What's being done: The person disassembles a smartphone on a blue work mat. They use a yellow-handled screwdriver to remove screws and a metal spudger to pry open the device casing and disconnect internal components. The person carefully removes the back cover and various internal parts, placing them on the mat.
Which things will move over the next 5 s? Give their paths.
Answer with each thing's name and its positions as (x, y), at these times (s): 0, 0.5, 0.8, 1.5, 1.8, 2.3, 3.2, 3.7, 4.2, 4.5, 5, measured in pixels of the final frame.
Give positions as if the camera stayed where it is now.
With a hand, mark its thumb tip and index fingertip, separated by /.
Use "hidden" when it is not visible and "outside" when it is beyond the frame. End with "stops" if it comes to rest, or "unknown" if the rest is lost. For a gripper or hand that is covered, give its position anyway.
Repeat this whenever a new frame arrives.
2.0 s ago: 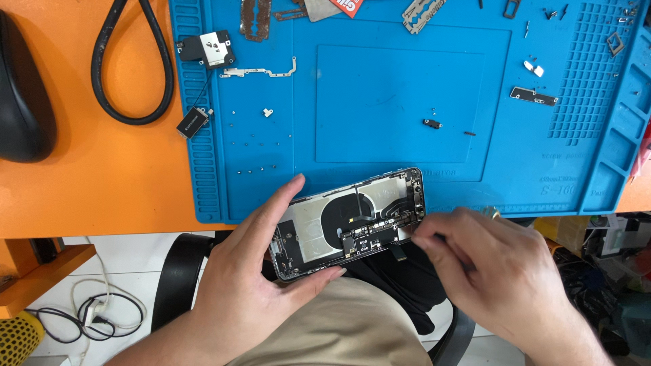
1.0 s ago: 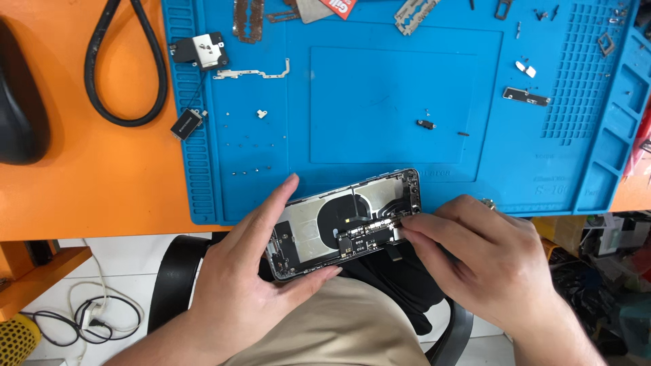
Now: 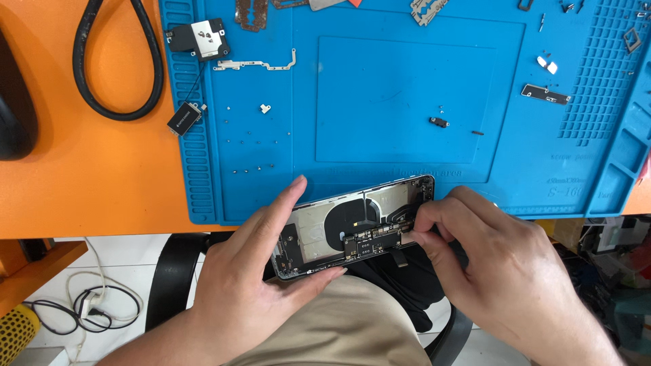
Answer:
left hand: (343, 278)/(300, 189) (343, 280)/(298, 185) (344, 279)/(300, 186) (343, 279)/(298, 185) (341, 277)/(299, 187) (344, 278)/(300, 184) (345, 280)/(303, 186) (345, 280)/(310, 192) stops
right hand: (430, 237)/(425, 242) (431, 239)/(420, 232) (426, 239)/(423, 232) (419, 237)/(415, 234) (419, 235)/(414, 233) (425, 246)/(415, 228) (427, 225)/(427, 225) (445, 225)/(428, 226) (430, 224)/(436, 243) (430, 227)/(436, 209) (433, 224)/(429, 217)

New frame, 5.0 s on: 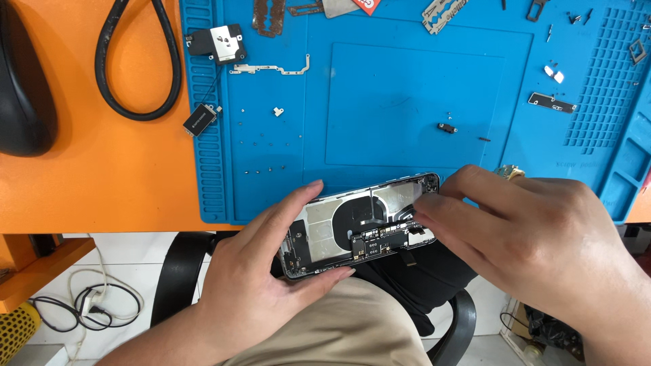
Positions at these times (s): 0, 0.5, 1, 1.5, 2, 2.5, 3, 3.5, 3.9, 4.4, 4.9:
left hand: (349, 278)/(317, 192) (348, 280)/(317, 192) (348, 282)/(318, 195) (347, 281)/(316, 195) (346, 280)/(317, 195) (346, 279)/(316, 195) (347, 280)/(316, 196) (345, 280)/(314, 195) (347, 280)/(314, 195) (349, 279)/(316, 196) (346, 278)/(315, 209)
right hand: (433, 226)/(430, 218) (433, 223)/(417, 226) (421, 230)/(422, 244) (421, 239)/(408, 234) (395, 245)/(404, 250) (419, 241)/(402, 232) (409, 242)/(397, 235) (401, 244)/(401, 240) (392, 232)/(400, 215) (403, 244)/(415, 219) (404, 252)/(411, 224)

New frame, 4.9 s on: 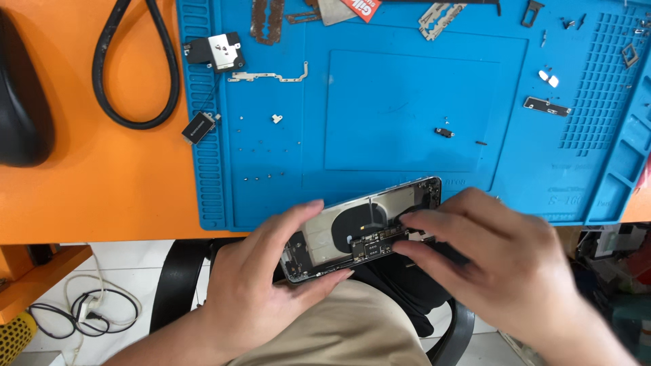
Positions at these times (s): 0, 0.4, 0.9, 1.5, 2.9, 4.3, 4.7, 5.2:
opened smartphone housing: (361, 230) (360, 233) (368, 263) (373, 267) (370, 275) (386, 288) (389, 284) (355, 262)
left hand: (347, 280)/(315, 211) (349, 291)/(308, 227) (344, 302)/(342, 270) (366, 288)/(361, 287) (354, 269)/(393, 309) (357, 302)/(395, 322) (358, 296)/(398, 320) (323, 253)/(385, 270)
right hand: (403, 253)/(410, 225) (403, 240)/(410, 229) (421, 237)/(403, 247) (430, 261)/(422, 246) (430, 255)/(399, 260) (437, 269)/(434, 270) (460, 269)/(463, 262) outside

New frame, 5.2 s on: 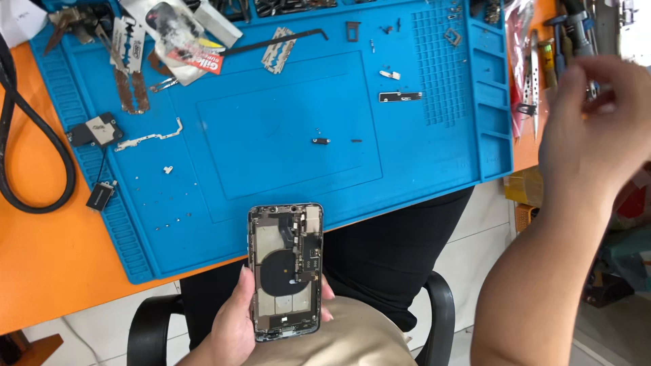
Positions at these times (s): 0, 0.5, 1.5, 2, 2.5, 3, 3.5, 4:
opened smartphone housing: (286, 271) (286, 269) (294, 259) (294, 258) (294, 259) (293, 261) (298, 264) (291, 263)
front camera module with flex cables: hidden hidden (308, 210) (291, 212) (291, 214) (291, 220) (235, 111) (219, 112)
metal tweezers: hidden hidden (357, 235) (352, 232) (355, 228) (372, 200) (276, 54) (431, 200)
left hand: (247, 271)/(321, 272) (247, 266)/(321, 265) (255, 259)/(322, 261) (258, 261)/(321, 259) (258, 260)/(323, 267) (259, 261)/(320, 266) (262, 264)/(324, 261) (247, 261)/(323, 265)
right hand: (575, 78)/(567, 75) (625, 73)/(603, 74) (309, 230)/(325, 217) (299, 230)/(314, 218) (306, 231)/(321, 219) (318, 220)/(335, 199) (227, 85)/(236, 78) (406, 200)/(418, 182)

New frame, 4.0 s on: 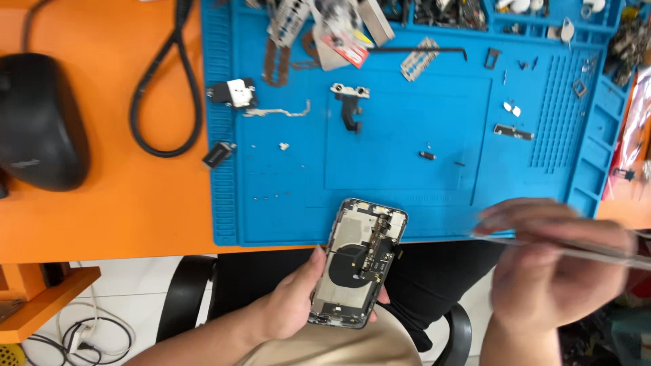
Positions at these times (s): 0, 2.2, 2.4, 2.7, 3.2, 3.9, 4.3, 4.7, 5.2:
yellow-handled screwdriver: hidden hidden hidden (483, 247) (473, 246) (490, 207) (499, 186) (512, 154) (471, 151)
left hand: (320, 252)/(383, 272) (317, 241)/(376, 257) (319, 243)/(382, 257) (323, 242)/(383, 260) (327, 243)/(386, 263) (327, 243)/(387, 263) (330, 246)/(387, 266) (329, 248)/(383, 274) (330, 249)/(384, 276)
right hand: (542, 244)/(541, 225) outside outside/(603, 262) (468, 249)/(471, 228) (455, 246)/(460, 230) (432, 277)/(413, 227) (431, 256)/(417, 222) (495, 161)/(513, 133) (470, 164)/(454, 96)

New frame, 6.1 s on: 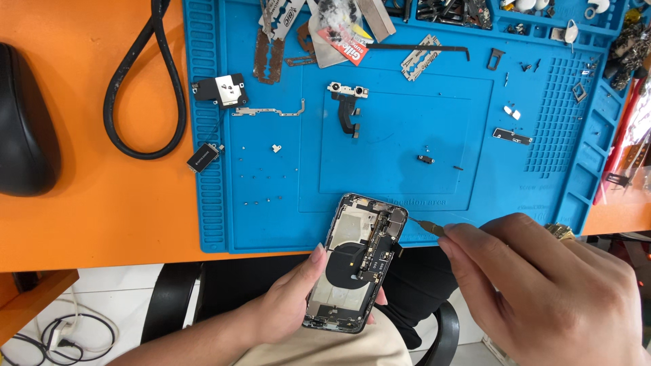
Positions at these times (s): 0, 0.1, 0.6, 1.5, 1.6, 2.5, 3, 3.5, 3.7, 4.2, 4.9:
yellow-handled screwdriver: (439, 231) (436, 230) (478, 258) (448, 232) (449, 228) (439, 231) (440, 232) (439, 231) (438, 229) (433, 229) (431, 228)
left hand: (321, 250)/(378, 277) (321, 250)/(378, 278) (321, 250)/(378, 277) (323, 251)/(376, 292) (321, 249)/(377, 269) (322, 252)/(377, 277) (323, 252)/(376, 284) (322, 252)/(376, 283) (322, 252)/(375, 281) (321, 251)/(376, 280) (321, 250)/(377, 273)
right hand: (446, 249)/(455, 244) (444, 256)/(456, 245) (443, 280)/(408, 230) (474, 269)/(466, 235) (476, 273)/(465, 238) (461, 269)/(455, 243) (461, 270)/(457, 244) (460, 269)/(456, 243) (460, 264)/(455, 241) (455, 274)/(448, 246) (427, 259)/(454, 238)

